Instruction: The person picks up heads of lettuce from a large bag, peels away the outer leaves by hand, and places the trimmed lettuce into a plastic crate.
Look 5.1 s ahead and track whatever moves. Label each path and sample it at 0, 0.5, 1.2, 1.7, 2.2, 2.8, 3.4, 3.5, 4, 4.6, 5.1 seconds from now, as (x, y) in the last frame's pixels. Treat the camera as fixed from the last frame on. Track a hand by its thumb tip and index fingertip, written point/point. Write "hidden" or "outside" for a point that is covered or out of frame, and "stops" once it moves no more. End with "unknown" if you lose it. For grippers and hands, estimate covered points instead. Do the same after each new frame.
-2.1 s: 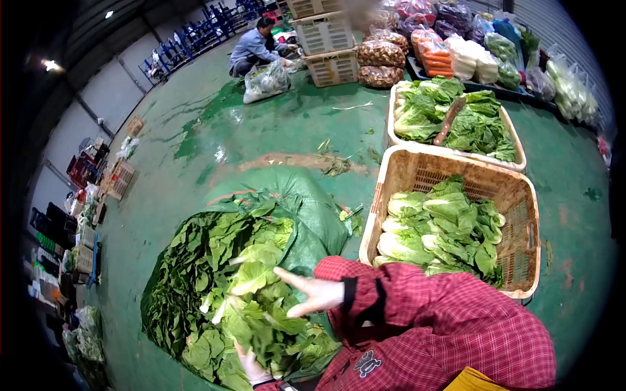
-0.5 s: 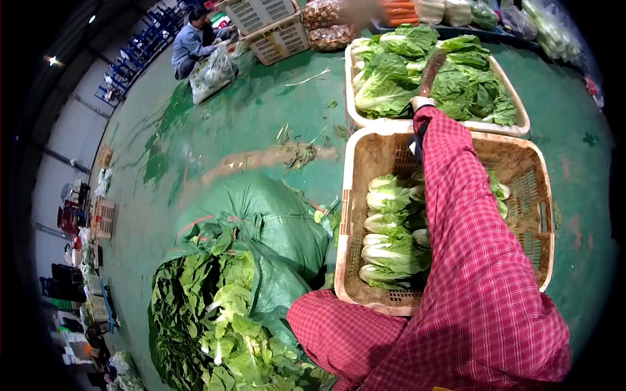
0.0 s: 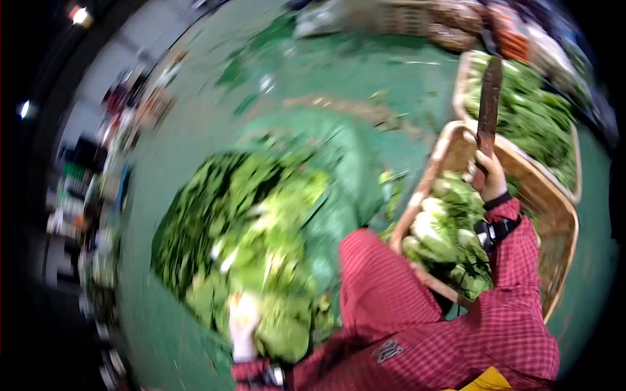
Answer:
long knife with wooden handle: (488, 117) (249, 325) (370, 167) (519, 118) (527, 113) stops
head of lettuce: (274, 323) (269, 336) (249, 335) (271, 319) (269, 310) (275, 305) (337, 257) (391, 244) (383, 281) (425, 271) (524, 240)
broad pale lettuce leaf: hidden hidden hidden hidden (273, 335) (224, 336) (237, 275) (236, 275) (236, 275) hidden hidden
left hand: (257, 315)/(240, 291) (261, 323)/(260, 307) (239, 335)/(226, 312) (231, 314)/(249, 300) (246, 314)/(243, 285) (212, 311)/(197, 300) (218, 280)/(202, 266) (227, 285)/(216, 271) (358, 321)/(348, 301) (213, 293)/(199, 283) (218, 311)/(213, 300)
right hand: (475, 158)/(469, 145) (290, 307)/(279, 298) (363, 189)/(359, 181) (496, 101)/(501, 97) (277, 309)/(256, 270) (287, 294)/(251, 261) (371, 243)/(348, 192) (421, 230)/(402, 178) (406, 304)/(394, 209) (459, 274)/(448, 203) (519, 234)/(533, 211)

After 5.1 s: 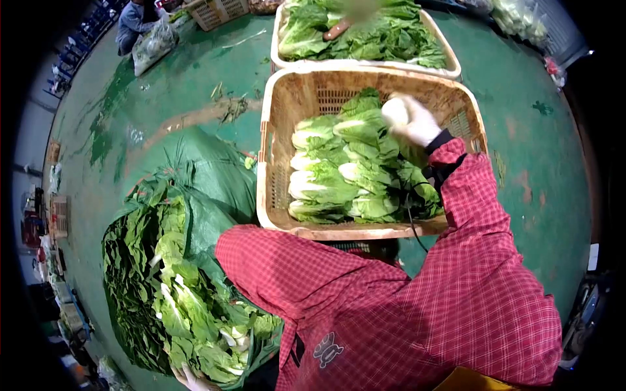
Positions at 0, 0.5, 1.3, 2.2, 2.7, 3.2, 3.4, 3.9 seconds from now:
head of lettuce: (403, 132) (352, 184) hidden hidden hidden hidden hidden hidden
head of lettuce: hidden hidden (201, 353) (201, 353) (184, 329) (176, 365) (164, 385) outside
loose lettuce leaf with white rib: hidden hidden (179, 310) (140, 282) (139, 294) stops
left hand: (184, 365)/(175, 359) (196, 379)/(186, 379) (220, 386)/(215, 387) (198, 339)/(196, 342) (192, 327)/(194, 337) (173, 354)/(178, 350) (170, 387)/(168, 377) (208, 387)/(181, 386)
right hand: (392, 130)/(396, 100) (367, 194)/(351, 172) (180, 317)/(158, 319) (133, 304)/(123, 292) (200, 331)/(184, 327) (194, 356)/(169, 352) (177, 367)/(156, 353) (188, 377)/(177, 373)

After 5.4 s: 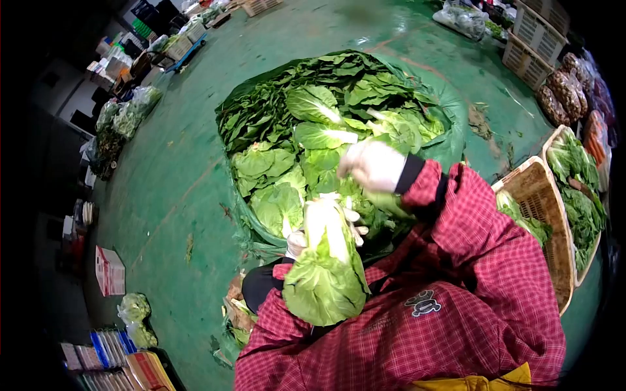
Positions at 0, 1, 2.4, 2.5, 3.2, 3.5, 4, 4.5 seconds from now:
head of lettuce: (326, 259) (547, 227) hidden hidden hidden hidden hidden hidden
head of lettuce: (279, 208) (279, 208) (279, 208) (279, 208) (279, 208) (280, 209) (280, 205) (287, 173)
left hand: (298, 233)/(343, 205) (479, 183)/(456, 132) (278, 196)/(273, 187) (269, 203)/(267, 194) (291, 253)/(288, 247) (289, 245)/(287, 244) (286, 244)/(284, 247) (298, 195)/(261, 158)
right hand: (359, 171)/(339, 170) (544, 259)/(554, 231) (555, 229)/(557, 218) (547, 200)/(545, 182) (328, 230)/(318, 226) (300, 235)/(285, 227) (292, 227)/(270, 215) (309, 161)/(297, 140)

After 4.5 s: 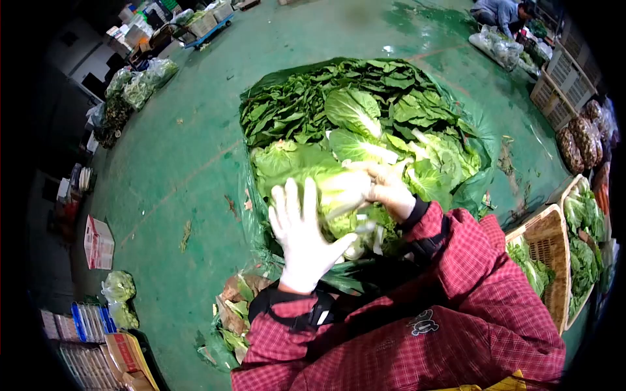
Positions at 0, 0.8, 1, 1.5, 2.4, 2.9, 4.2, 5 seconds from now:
head of lettuce: (318, 191) (352, 272) (352, 277) (358, 312) (579, 253) (530, 329) hidden hidden
head of lettuce: hidden (328, 227) (328, 227) (328, 227) (334, 193) hidden (451, 274) (417, 268)
round green lettuce leaf: hidden hidden hidden (427, 195) (441, 160) stops
left hand: (344, 230)/(309, 183) (325, 283)/(358, 232) (336, 292)/(363, 246) (369, 333)/(391, 287) (324, 226)/(327, 210) (324, 205)/(322, 180) (423, 256)/(415, 200) (423, 269)/(424, 224)

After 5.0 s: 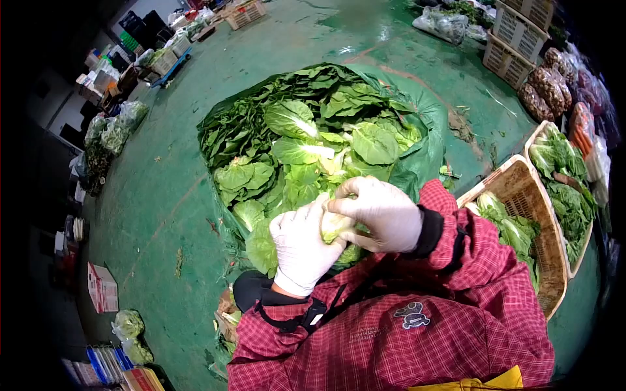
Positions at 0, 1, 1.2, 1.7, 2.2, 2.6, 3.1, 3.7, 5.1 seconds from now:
head of lettuce: (318, 230) (325, 216) (341, 209) (346, 231) (345, 251) (375, 173) (413, 153) (438, 166) (512, 244)
left hand: (341, 235)/(324, 196) (294, 224)/(304, 174) (329, 216)/(318, 175) (345, 235)/(328, 203) (332, 255)/(322, 223) (376, 214)/(356, 159) (343, 216)/(319, 175) (348, 223)/(329, 188) (249, 224)/(240, 212)
right hand: (350, 232)/(333, 205) (406, 172)/(397, 140) (371, 200)/(361, 162) (356, 211)/(354, 202) (366, 183)/(364, 126) (382, 222)/(392, 171) (412, 207)/(434, 169) (426, 206)/(449, 159) (530, 235)/(532, 227)

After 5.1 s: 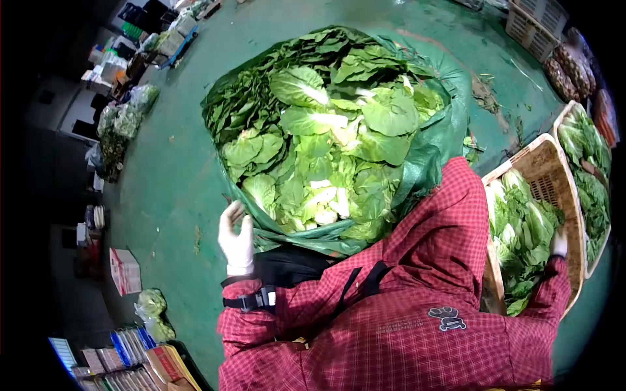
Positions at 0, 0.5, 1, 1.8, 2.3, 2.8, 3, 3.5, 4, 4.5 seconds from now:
head of lettuce: (301, 200) (301, 200) (305, 197) (308, 173) (280, 175) (305, 198) (318, 214) (323, 205) (320, 217) (320, 211)
left hand: (252, 216)/(241, 203) (323, 220)/(284, 198) (332, 222)/(320, 203) (301, 181)/(275, 158) (257, 168)/(211, 139) (286, 208)/(227, 150) (289, 215)/(261, 145) (277, 181)/(275, 155) (296, 183)/(292, 164) (272, 175)/(270, 159)
right hand: (558, 226)/(561, 217) (326, 211)/(301, 185) (342, 131)/(331, 113) (318, 129)/(311, 116) (292, 181)/(264, 119) (286, 177)/(249, 148) (291, 172)/(270, 173) (300, 157)/(272, 125) (298, 181)/(284, 168) (292, 202)/(276, 175)

